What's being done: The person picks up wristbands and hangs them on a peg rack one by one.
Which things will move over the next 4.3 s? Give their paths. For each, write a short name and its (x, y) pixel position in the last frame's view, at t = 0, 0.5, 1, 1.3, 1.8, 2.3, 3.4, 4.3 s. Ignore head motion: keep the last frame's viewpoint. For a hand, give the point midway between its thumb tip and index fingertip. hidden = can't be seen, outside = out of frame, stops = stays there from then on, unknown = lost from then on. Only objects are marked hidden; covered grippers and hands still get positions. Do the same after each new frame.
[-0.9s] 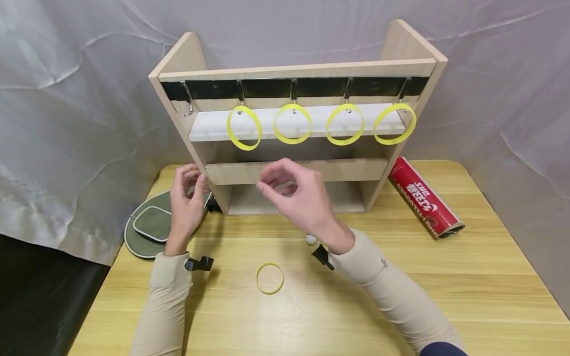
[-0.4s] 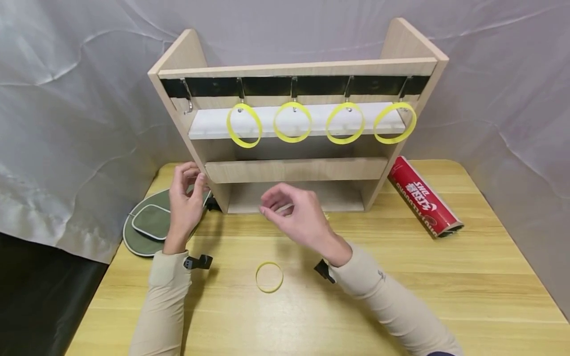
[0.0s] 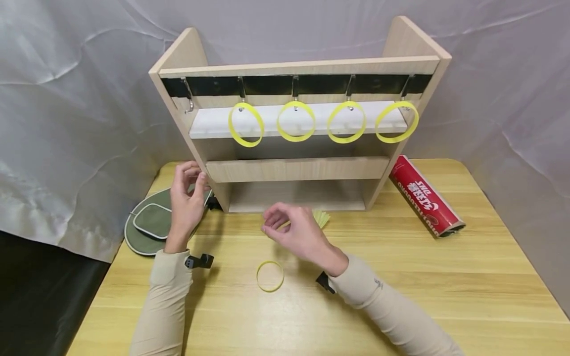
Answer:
yellow wristband: (270, 276) (270, 276) (270, 276) (270, 277) (272, 280) (273, 280) (254, 238) (228, 202)
right hand: (264, 226) (269, 241) (273, 258) (274, 264) (279, 269) (280, 264) (268, 240) (245, 208)

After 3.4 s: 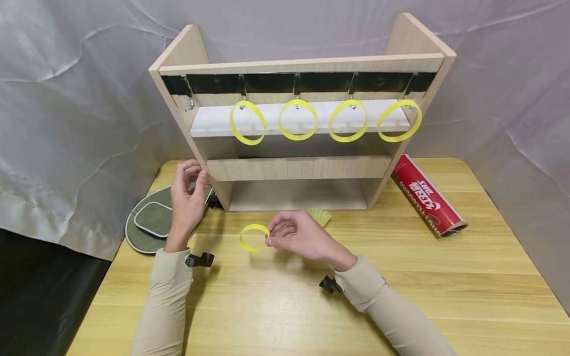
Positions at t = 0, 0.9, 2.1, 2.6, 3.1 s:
yellow wristband: (255, 237) (229, 202) (193, 136) (193, 123) (198, 128)
right hand: (268, 239) (246, 207) (213, 147) (209, 134) (215, 141)

